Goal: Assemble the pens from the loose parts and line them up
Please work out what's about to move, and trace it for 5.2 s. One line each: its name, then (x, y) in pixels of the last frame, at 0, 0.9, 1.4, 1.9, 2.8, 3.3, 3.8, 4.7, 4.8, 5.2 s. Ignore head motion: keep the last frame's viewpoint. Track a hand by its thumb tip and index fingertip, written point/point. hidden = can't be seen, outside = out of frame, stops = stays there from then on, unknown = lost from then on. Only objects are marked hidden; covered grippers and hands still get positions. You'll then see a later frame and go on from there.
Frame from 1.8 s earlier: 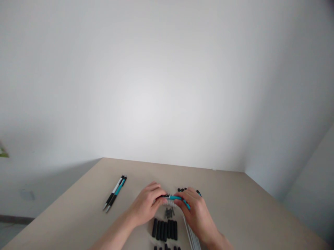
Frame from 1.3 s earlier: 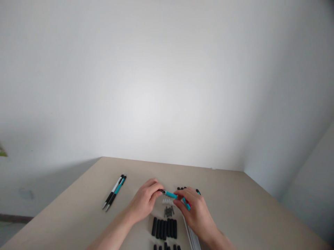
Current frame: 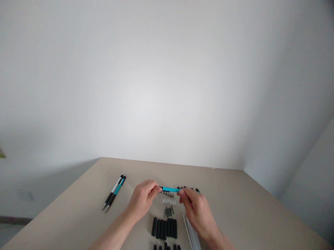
teal pen barrel with black clip end: (169, 190) (170, 192) (167, 191) (159, 180) (150, 199) (159, 186) (164, 188) (158, 186) stops
left hand: (160, 186)/(156, 198) (162, 189)/(155, 202) (164, 191)/(162, 182) (156, 183)/(158, 188) (150, 209)/(151, 209) (167, 190)/(162, 197) (170, 191)/(170, 199) (160, 182)/(152, 176) (160, 183)/(151, 178) (161, 183)/(150, 180)
right hand: (181, 190)/(181, 205) (180, 193)/(176, 198) (177, 197)/(170, 193) (178, 197)/(173, 192) (179, 200)/(175, 203) (173, 204)/(171, 202) (172, 202)/(172, 205) (174, 200)/(173, 205) stops

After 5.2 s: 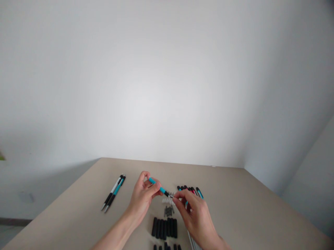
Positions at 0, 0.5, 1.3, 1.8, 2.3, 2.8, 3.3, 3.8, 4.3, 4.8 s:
teal pen barrel with black clip end: (159, 187) (160, 188) (162, 190) (162, 191) (163, 191) (163, 192) (164, 193) (163, 193) (164, 193) (165, 191)
left hand: (161, 183)/(150, 180) (162, 185)/(151, 182) (164, 187)/(151, 184) (164, 188)/(152, 183) (164, 188)/(152, 183) (165, 189)/(152, 184) (165, 191)/(155, 182) (165, 190)/(156, 186) (166, 191)/(156, 187) (164, 187)/(160, 185)
right hand: (175, 198)/(175, 203) (175, 199)/(174, 203) (174, 202)/(174, 206) (174, 203)/(176, 214) (175, 202)/(176, 216) (174, 202)/(177, 220) (174, 200)/(176, 221) (174, 202)/(176, 215) (175, 199)/(179, 219) (175, 203)/(179, 217)

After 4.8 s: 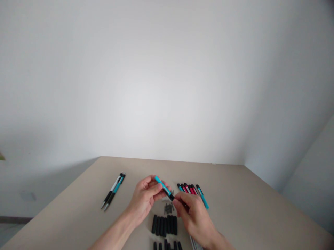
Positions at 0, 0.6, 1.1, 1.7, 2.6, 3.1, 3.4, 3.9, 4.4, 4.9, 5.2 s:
teal pen barrel with black clip end: (164, 188) (153, 184) (155, 183) (160, 191) (163, 195) (163, 196) (155, 180) (157, 189) (158, 203) (154, 194) (152, 190)
white ink refill: hidden hidden hidden hidden hidden hidden (189, 230) (189, 230) (186, 225) (175, 196) (174, 188)
left hand: (163, 184)/(160, 182) (157, 179)/(157, 178) (157, 181)/(157, 187) (165, 188)/(166, 194) (169, 197)/(173, 199) (169, 197)/(172, 200) (156, 179)/(159, 177) (164, 187)/(164, 184) (173, 202)/(175, 205) (165, 190)/(168, 196) (161, 184)/(161, 187)
right hand: (175, 201)/(178, 214) (175, 198)/(177, 213) (181, 201)/(179, 203) (179, 200)/(175, 196) (173, 196)/(174, 201) (173, 197)/(171, 198) (188, 207)/(186, 212) (189, 216)/(185, 219) (186, 216)/(182, 219) (183, 202)/(183, 208) (186, 191)/(185, 199)

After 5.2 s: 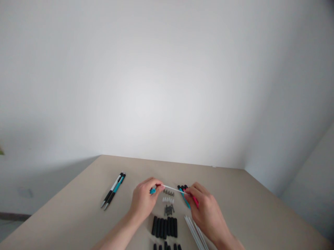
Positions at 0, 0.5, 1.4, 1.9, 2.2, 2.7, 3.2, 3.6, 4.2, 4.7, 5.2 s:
white ink refill: (175, 190) (174, 198) (174, 200) (167, 187) (167, 188) (166, 189) (166, 190) (166, 189) (168, 194) (169, 196) (170, 202)
small metal spring: hidden hidden hidden hidden hidden hidden (174, 210) (173, 210) (179, 195) (180, 197) (174, 202)
left hand: (162, 186)/(162, 189) (165, 196)/(164, 188) (172, 199)/(171, 206) (163, 187)/(163, 197) (163, 188)/(162, 199) (162, 189)/(161, 200) (162, 190)/(161, 200) (162, 189)/(160, 199) (163, 193)/(161, 203) (163, 195)/(162, 206) (166, 198)/(165, 208)
right hand: (187, 193)/(186, 201) (186, 198)/(187, 210) (180, 197)/(182, 213) (178, 200)/(173, 200) (177, 200)/(173, 203) (180, 198)/(175, 201) (180, 202)/(175, 203) (178, 207)/(176, 210) (186, 196)/(183, 200) (188, 197)/(184, 201) (180, 199)/(178, 205)

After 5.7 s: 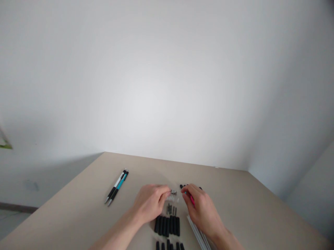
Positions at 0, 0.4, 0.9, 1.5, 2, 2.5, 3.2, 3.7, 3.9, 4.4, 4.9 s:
black plastic pen front tube: (182, 247) (182, 247) (184, 248) (187, 194) (185, 197) (177, 202) (176, 200) (176, 202) stops
left hand: (169, 192)/(168, 202) (166, 189)/(167, 198) (166, 189)/(167, 198) (167, 192)/(167, 202) (167, 195)/(167, 204) (174, 204)/(174, 202) (173, 202)/(173, 201) (175, 202)/(172, 208) (176, 204)/(175, 205) stops
right hand: (185, 194)/(181, 196) (185, 207)/(179, 207) (191, 249)/outside (186, 197)/(185, 200) (187, 198)/(185, 201) (177, 204)/(176, 205) (180, 199)/(181, 210) (179, 200)/(184, 214) (180, 200)/(185, 215) (180, 201)/(187, 219) (179, 203)/(184, 216)

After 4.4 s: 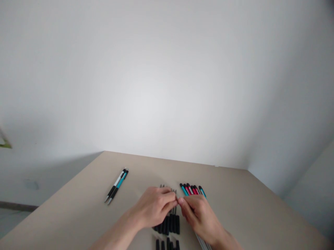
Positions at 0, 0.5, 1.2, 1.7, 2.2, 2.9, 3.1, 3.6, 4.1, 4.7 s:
white ink refill: hidden hidden hidden (184, 196) (177, 186) (178, 189) (177, 190) (178, 191) (177, 190) hidden
black plastic pen front tube: (176, 202) (177, 203) (176, 201) (178, 195) (171, 186) (173, 189) (174, 190) (174, 192) (173, 190) (173, 193)
black rubber grip sleeve: (177, 225) (177, 225) (177, 225) (177, 225) (177, 225) (185, 190) (184, 191) (188, 190) (184, 189) (181, 194)
left hand: (176, 201)/(172, 207) (175, 200)/(173, 205) (171, 201)/(168, 209) (172, 195)/(175, 196) (169, 188)/(169, 192) (171, 191)/(170, 194) (171, 190)/(168, 197) (171, 192)/(169, 198) (171, 191)/(170, 197) (171, 194)/(169, 198)
right hand: (179, 200)/(187, 217) (178, 202)/(184, 214) (181, 199)/(191, 215) (180, 210)/(183, 211) (183, 237)/(180, 220) (185, 196)/(184, 187) (185, 196)/(182, 186) (186, 192)/(191, 190) (190, 192)/(180, 187) (188, 194)/(182, 195)

